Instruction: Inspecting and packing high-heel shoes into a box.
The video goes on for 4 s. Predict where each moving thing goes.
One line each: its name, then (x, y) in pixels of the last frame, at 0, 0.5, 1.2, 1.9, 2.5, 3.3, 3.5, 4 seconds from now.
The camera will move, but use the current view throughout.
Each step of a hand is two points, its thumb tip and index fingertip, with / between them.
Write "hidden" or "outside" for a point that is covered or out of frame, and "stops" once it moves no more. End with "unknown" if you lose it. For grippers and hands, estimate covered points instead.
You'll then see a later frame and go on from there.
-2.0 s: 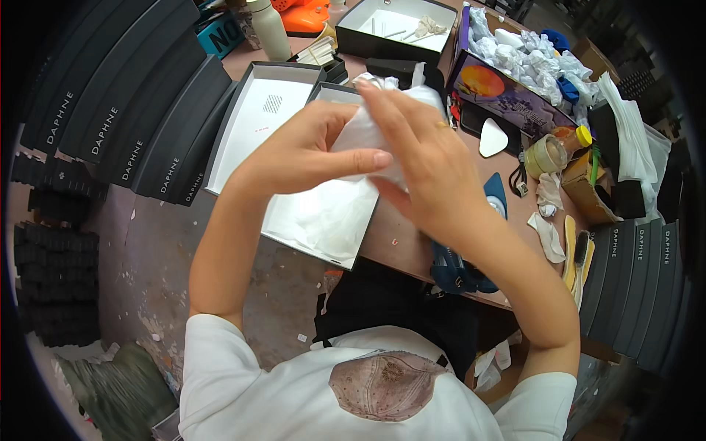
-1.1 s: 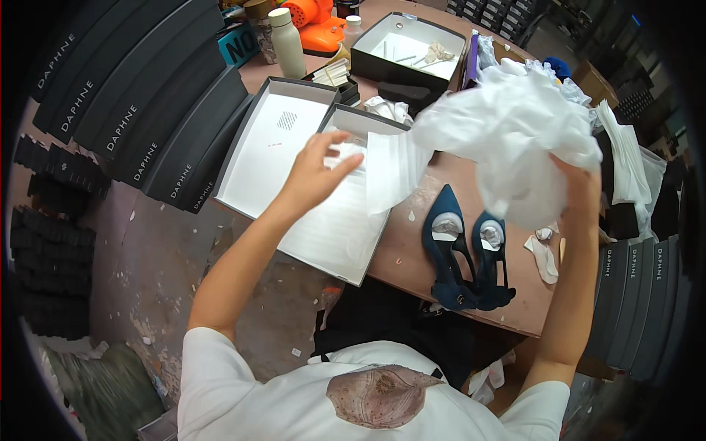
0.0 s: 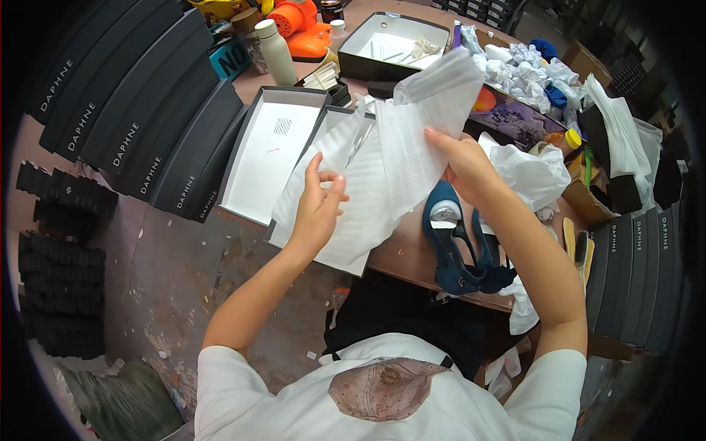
white fabric shoe bag: (527, 174) (527, 174) (527, 174) (527, 174) (527, 174) (552, 194) (540, 196) (504, 208)
white ribbed foam sheet: (381, 160) (371, 180) (318, 172) (337, 173) (385, 187) stops
left hand: (357, 187)/(322, 153) (287, 119)/(273, 119) (265, 107)/(257, 97) (381, 175)/(381, 165) (388, 224)/(396, 172) (494, 183)/(478, 133) (531, 211)/(524, 162) (509, 217)/(503, 212)
right hand: (423, 132)/(416, 132) (477, 158)/(488, 125) (341, 230)/(341, 195) (445, 185)/(440, 169) (402, 304)/(389, 274) (583, 183)/(582, 173) (580, 186)/(585, 174) (540, 226)/(550, 216)

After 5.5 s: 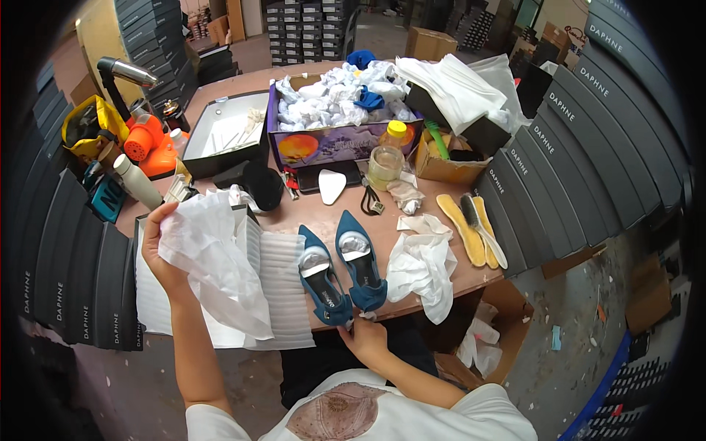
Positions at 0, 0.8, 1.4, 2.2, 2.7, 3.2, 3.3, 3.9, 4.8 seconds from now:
teal high-heel shoe: (321, 278) (313, 265) (308, 267) (214, 412) (240, 413) (256, 406) (258, 415) (256, 401) (213, 414)
white fabric shoe bag: (216, 260) (208, 274) (185, 279) (252, 429) (265, 426) (227, 405) (228, 405) (235, 407) (221, 414)
left hand: (175, 219)/(172, 205) (166, 227)/(169, 218) (117, 237)/(117, 224) (234, 405)/(223, 397) (233, 407)/(236, 394) (241, 405)/(232, 397) (246, 404)/(238, 394) (242, 409)/(236, 400) (231, 434)/(218, 417)
right hand: (342, 325)/(349, 323) (317, 313)/(313, 295) (352, 320)/(327, 291) (278, 386)/(249, 390) (291, 377)/(267, 388) (295, 407)/(280, 391) (300, 419)/(279, 403) (268, 406)/(272, 396) (238, 420)/(238, 413)

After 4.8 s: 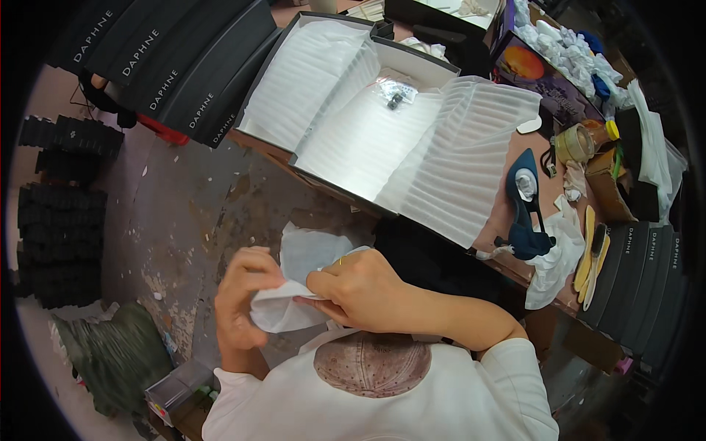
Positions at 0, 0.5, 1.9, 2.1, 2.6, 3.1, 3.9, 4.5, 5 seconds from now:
teal high-heel shoe: (303, 276) (326, 320) hidden hidden hidden hidden hidden hidden hidden
white fabric shoe bag: (303, 276) (327, 308) hidden hidden hidden hidden hidden hidden hidden
white fabric shoe bag: (555, 259) (555, 259) (555, 259) (555, 259) (555, 259) (560, 244) (315, 258) (296, 258) (301, 255)
white ribbed foam sheet: (370, 132) (370, 132) (482, 132) (436, 139) (423, 140) (437, 143) stops
left hand: (298, 307)/(289, 274) (329, 299)/(251, 213) (393, 116)/(408, 100) (389, 144)/(405, 122) (407, 125)/(419, 118) (546, 302)/(578, 275) (271, 247)/(276, 237) (274, 240)/(276, 216) (282, 245)/(286, 216)
right hand: (312, 290)/(318, 281) (338, 247)/(336, 240) (381, 111)/(392, 113) (376, 195)/(398, 194) (403, 233)/(413, 223) (544, 284)/(555, 276) (321, 300)/(319, 288) (474, 266)/(474, 255) (568, 188)/(567, 188)

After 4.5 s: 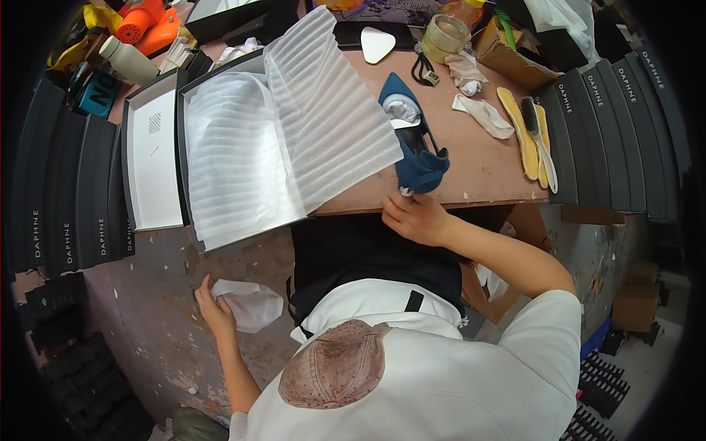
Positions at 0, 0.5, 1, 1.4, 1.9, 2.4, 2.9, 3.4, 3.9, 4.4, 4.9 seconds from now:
teal high-heel shoe: (410, 135) (410, 135) (410, 135) (416, 132) (402, 128) (487, 231) (275, 300) (234, 322) (241, 310) (248, 302) (237, 311)
white fabric shoe bag: (248, 303) (255, 295) (258, 303) (266, 292) (268, 294) (242, 280) (233, 277) (212, 285) (222, 297) (233, 298) (227, 279)
left hand: (221, 299)/(210, 279) (235, 296)/(223, 270) (244, 318)/(231, 302) (247, 303)/(239, 290) (247, 297)/(243, 288) (232, 295)/(222, 280) (229, 289)/(224, 283) (223, 298)/(218, 290) (233, 311)/(209, 304) (235, 328)/(237, 322) (223, 315)/(218, 308)
right hand: (395, 224)/(388, 214) (426, 92)/(435, 91) (426, 233)/(431, 211) (394, 200)/(387, 172) (423, 161)/(442, 133) (569, 251)/(546, 233) (320, 262)/(313, 278) (235, 304)/(230, 275) (244, 290)/(246, 288) (248, 280)/(254, 282) (246, 315)/(244, 296)

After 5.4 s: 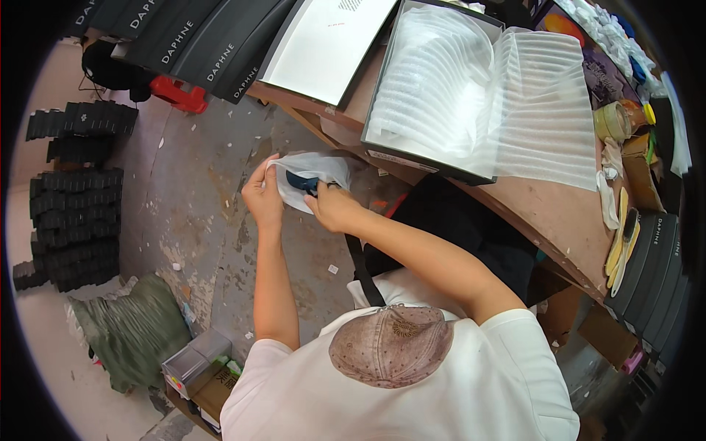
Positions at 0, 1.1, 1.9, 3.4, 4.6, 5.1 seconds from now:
teal high-heel shoe: (303, 183) hidden (295, 50) (448, 71) hidden hidden
white fabric shoe bag: (311, 176) (188, 192) (289, 57) (446, 76) hidden hidden
white ribbed foam sheet: (485, 97) (485, 97) (485, 97) (502, 92) (439, 70) hidden
dark gray shoebox lid: (325, 44) (325, 44) (325, 44) (325, 44) (335, 22) hidden
left hand: (277, 164)/(279, 154) (117, 190)/(130, 181) (152, 95)/(188, 62) (407, 142)/(448, 106) (372, 48)/(364, 48) unknown
right hand: (309, 194)/(323, 185) (220, 220)/(211, 159) (659, 127)/(659, 106) (543, 147)/(544, 127) (472, 160)/(479, 131) unknown

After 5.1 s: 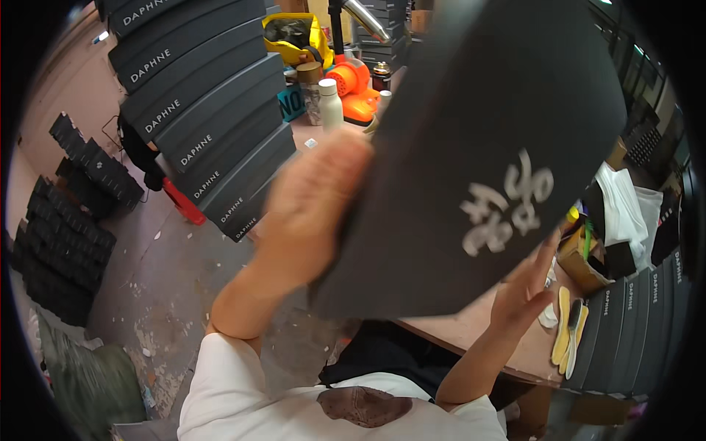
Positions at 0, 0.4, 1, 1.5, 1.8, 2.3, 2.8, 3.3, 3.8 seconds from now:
dark gray shoebox base: (378, 253) (378, 253) (360, 249) (414, 228) hidden hidden hidden hidden hidden
dark gray shoebox lid: (474, 165) (377, 246) (378, 239) (436, 224) (634, 70) hidden hidden hidden hidden
left hand: (342, 147)/(366, 169) (318, 212)/(328, 217) (325, 224)/(327, 235) (347, 211)/(376, 211) (427, 86)/(477, 81) unknown
right hand: (544, 283)/(544, 222) (420, 255)/(414, 253) (395, 241)/(416, 235) (442, 247)/(457, 221) unknown

